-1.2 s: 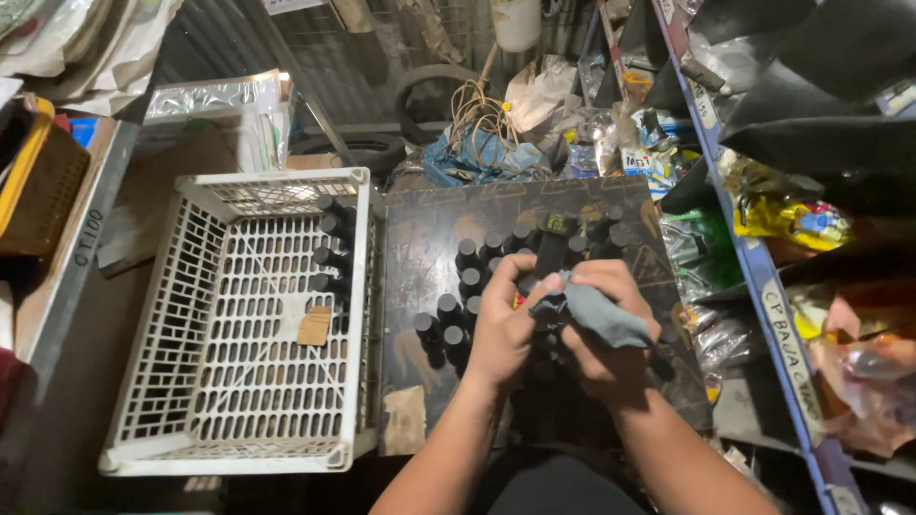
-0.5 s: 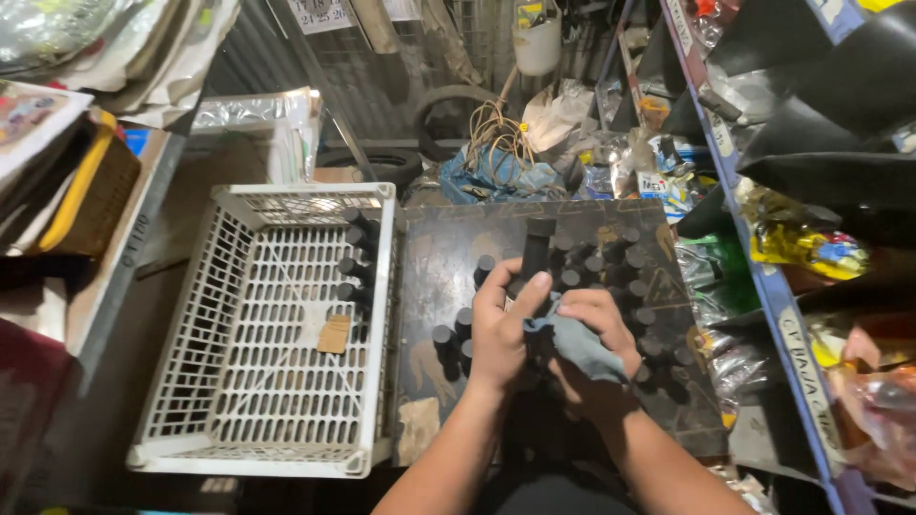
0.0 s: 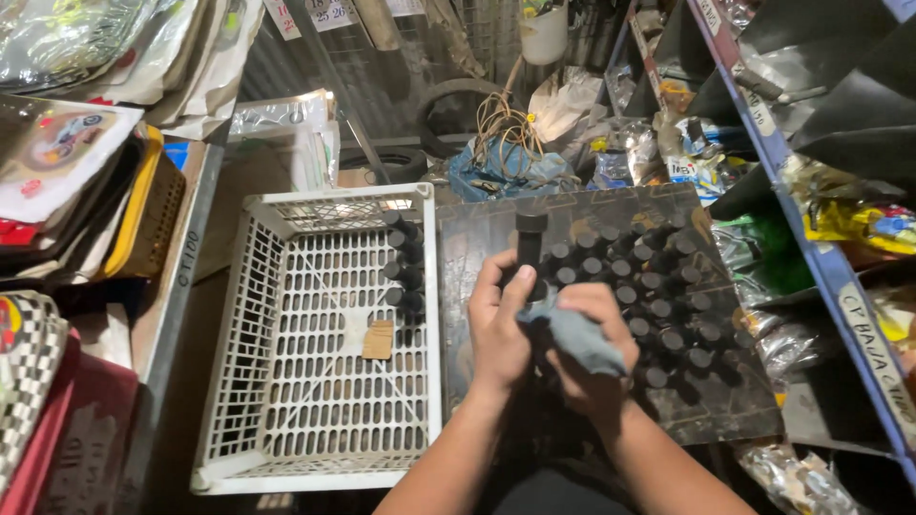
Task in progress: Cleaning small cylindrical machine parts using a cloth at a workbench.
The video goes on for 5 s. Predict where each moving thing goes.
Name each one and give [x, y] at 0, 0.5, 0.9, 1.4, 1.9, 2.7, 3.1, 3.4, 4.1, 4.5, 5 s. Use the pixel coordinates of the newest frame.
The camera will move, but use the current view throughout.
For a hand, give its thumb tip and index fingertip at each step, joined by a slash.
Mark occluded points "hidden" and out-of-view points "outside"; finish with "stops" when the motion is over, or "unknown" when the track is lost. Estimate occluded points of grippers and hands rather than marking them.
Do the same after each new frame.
small black capped bottle: [530, 275] [493, 279] [527, 276] [596, 271] [526, 303] [330, 347] [393, 325] [539, 295] [684, 269] [627, 273] [525, 291]
grey-blue cloth: [575, 335] [542, 312] [589, 300] [671, 296] [594, 317] [376, 352] [447, 349] [603, 314] [732, 342] [674, 340] [562, 348]
left hand: [526, 272]/[532, 261] [478, 275]/[495, 266] [526, 271]/[531, 268] [606, 274]/[591, 259] [531, 305]/[522, 294] [317, 348]/[327, 338] [389, 324]/[393, 312] [518, 287]/[535, 283] [666, 262]/[675, 250] [606, 256]/[623, 267] [532, 286]/[525, 278]
right hand: [539, 341]/[558, 306] [498, 309]/[521, 283] [543, 303]/[563, 273] [623, 306]/[641, 273] [564, 347]/[561, 292] [342, 375]/[341, 330] [419, 367]/[421, 321] [562, 317]/[576, 282] [680, 334]/[700, 307] [632, 321]/[638, 317] [552, 363]/[552, 305]

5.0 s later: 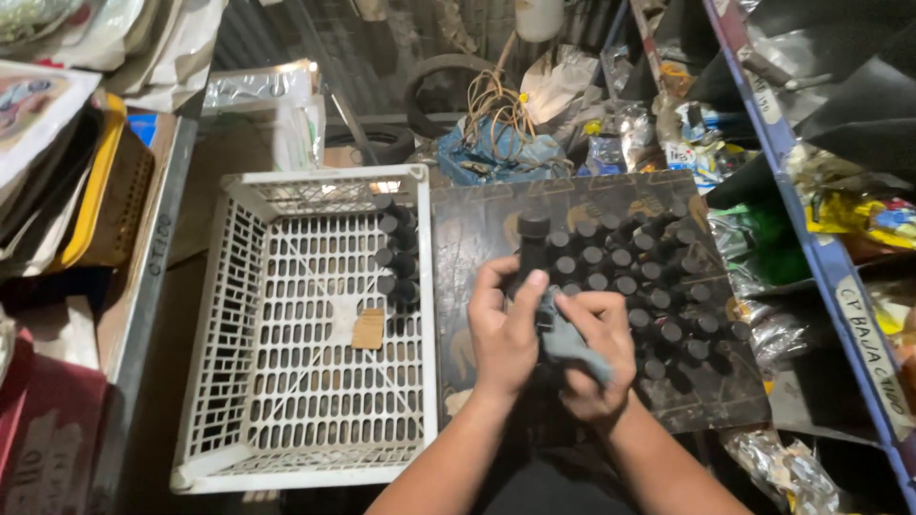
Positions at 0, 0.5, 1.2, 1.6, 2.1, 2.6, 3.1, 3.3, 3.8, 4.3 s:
small black capped bottle: [531, 279] [511, 282] [572, 285] [598, 294] [568, 287] [508, 290] [582, 292] [627, 280] [693, 280] [627, 286]
grey-blue cloth: [568, 340] [539, 344] [630, 305] [655, 303] [615, 317] [552, 315] [635, 304] [655, 331] [726, 330] [666, 326]
left hand: [539, 275]/[530, 265] [517, 283]/[506, 268] [603, 304]/[575, 279] [652, 332]/[596, 289] [577, 293]/[573, 266] [512, 299]/[514, 271] [592, 299]/[578, 283] [613, 281]/[618, 272] [686, 276]/[688, 274] [621, 292]/[626, 294]
right hand: [558, 356]/[558, 295] [518, 346]/[532, 319] [609, 299]/[632, 284] [625, 308]/[629, 270] [604, 323]/[603, 292] [544, 308]/[542, 296] [613, 299]/[616, 285] [620, 339]/[637, 304] [696, 331]/[703, 312] [641, 312]/[639, 307]

